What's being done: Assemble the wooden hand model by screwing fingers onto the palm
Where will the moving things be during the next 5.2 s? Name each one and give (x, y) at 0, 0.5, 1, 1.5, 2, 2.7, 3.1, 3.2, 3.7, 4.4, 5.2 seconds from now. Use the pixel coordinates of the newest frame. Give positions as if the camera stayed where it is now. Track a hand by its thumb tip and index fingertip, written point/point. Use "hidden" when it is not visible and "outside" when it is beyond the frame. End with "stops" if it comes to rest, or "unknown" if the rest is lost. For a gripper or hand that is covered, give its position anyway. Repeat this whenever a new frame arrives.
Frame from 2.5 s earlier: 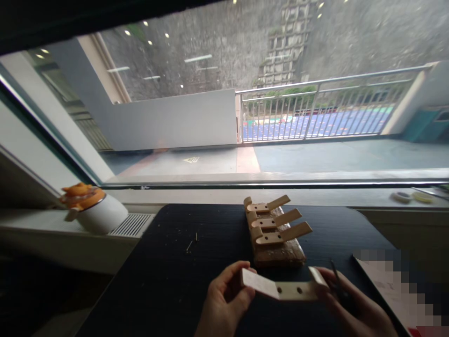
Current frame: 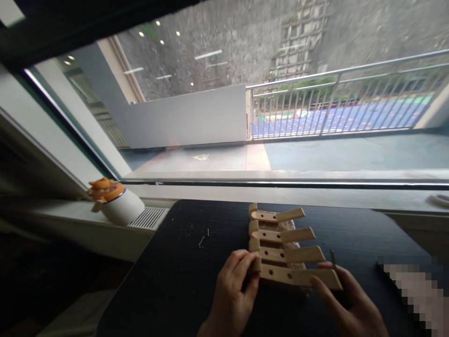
loose wooden finger piece with two holes: (295, 276) (295, 277) (294, 276) (293, 276) (291, 270) (291, 272) (291, 272) (291, 272) (299, 216) (278, 218) (279, 223)
black-handled screwdriver: (338, 279) (334, 278) (330, 269) (328, 267) (326, 261) (326, 261) (326, 259) (326, 260) (344, 211) (302, 209) (306, 212)
left hand: (252, 274)/(258, 255) (252, 272)/(258, 256) (253, 270)/(259, 254) (252, 270)/(256, 255) (254, 267)/(257, 253) (251, 269)/(254, 257) (250, 269)/(254, 257) (250, 269)/(255, 256) (248, 223)/(248, 209) (251, 214)/(253, 212) (252, 214)/(254, 215)
right hand: (317, 275)/(319, 268) (314, 272)/(316, 267) (314, 271)/(314, 265) (313, 272)/(311, 267) (312, 265)/(306, 260) (310, 263)/(307, 262) (309, 263)/(306, 262) (309, 263)/(306, 261) (319, 217)/(317, 217) (289, 214)/(291, 216) (296, 218)/(302, 223)

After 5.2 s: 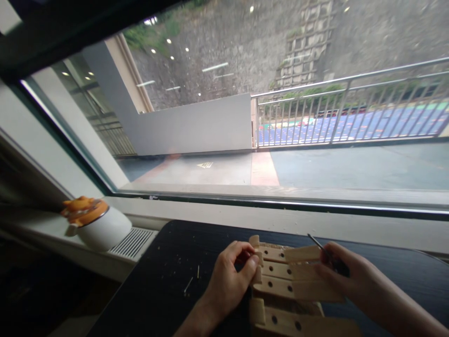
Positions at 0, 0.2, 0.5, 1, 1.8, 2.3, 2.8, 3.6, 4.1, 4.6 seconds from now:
loose wooden finger piece with two holes: (292, 271) (292, 272) (297, 270) outside outside outside outside outside hidden hidden
black-handled screwdriver: (330, 256) (330, 257) (347, 253) outside outside outside outside outside hidden hidden
left hand: (255, 256)/(258, 256) (252, 254)/(258, 254) (258, 262)/(266, 259) outside/(242, 289) outside outside outside outside (199, 308)/(206, 304) (188, 283)/(190, 287)
right hand: (315, 263)/(324, 269) (317, 260)/(326, 267) (331, 259)/(335, 262) outside outside outside outside outside unknown

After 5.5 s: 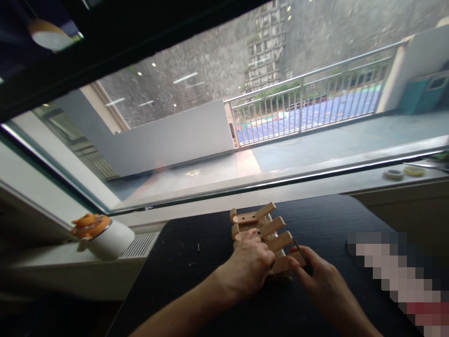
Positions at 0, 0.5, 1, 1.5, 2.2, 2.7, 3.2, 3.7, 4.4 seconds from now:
black-handled screwdriver: (303, 256) (303, 258) (304, 258) (305, 259) (305, 258) (328, 274) (319, 267) (311, 261) (311, 260)
right hand: (291, 258)/(288, 254) (290, 257)/(288, 254) (291, 259)/(289, 254) (291, 258)/(289, 255) (291, 258)/(291, 255) (321, 278)/(314, 269) unknown

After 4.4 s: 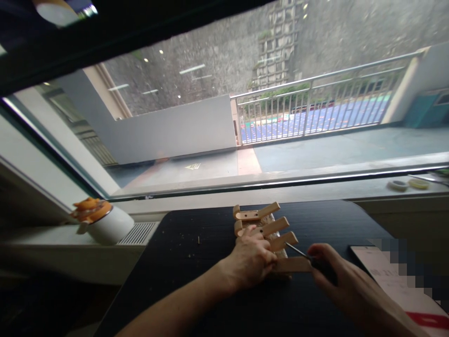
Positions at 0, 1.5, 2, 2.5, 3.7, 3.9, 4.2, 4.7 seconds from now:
black-handled screwdriver: (314, 261) (292, 260) hidden hidden hidden hidden hidden hidden
left hand: (276, 266)/(274, 265) (276, 268)/(278, 263) (277, 268)/(275, 266) (278, 266)/(278, 260) (277, 263)/(279, 256) (278, 263)/(278, 256) (278, 264)/(276, 259) (275, 262)/(273, 262)
right hand: (313, 266)/(306, 255) (311, 265)/(281, 265) (282, 255)/(279, 262) (279, 252)/(275, 258) unknown

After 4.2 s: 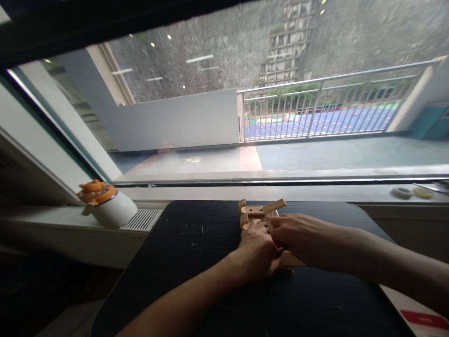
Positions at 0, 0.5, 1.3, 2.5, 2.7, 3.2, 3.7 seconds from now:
right hand: (286, 248)/(278, 253) (285, 239)/(284, 250) (286, 252)/(278, 252) (283, 249)/(268, 246) (282, 247)/(275, 247) (284, 240)/(283, 246) unknown

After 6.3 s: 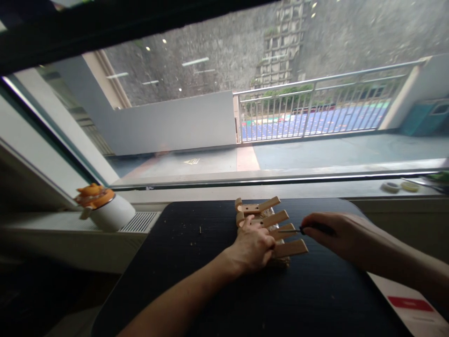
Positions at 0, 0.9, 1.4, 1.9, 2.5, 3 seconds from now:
loose wooden finger piece with two holes: (279, 251) (282, 270) (279, 260) (273, 254) (273, 263) (270, 253)
black-handled screwdriver: (310, 227) (313, 260) (309, 251) (299, 243) (299, 255) (294, 240)
left hand: (276, 250)/(272, 249) (261, 243)/(264, 244) (251, 252)/(255, 254) (249, 247)/(255, 246) (248, 257)/(253, 259) (246, 243)/(250, 245)
right hand: (305, 230)/(304, 233) (308, 268)/(302, 260) (305, 259)/(301, 252) (296, 250)/(292, 247) (295, 262)/(289, 257) (290, 248)/(287, 248)

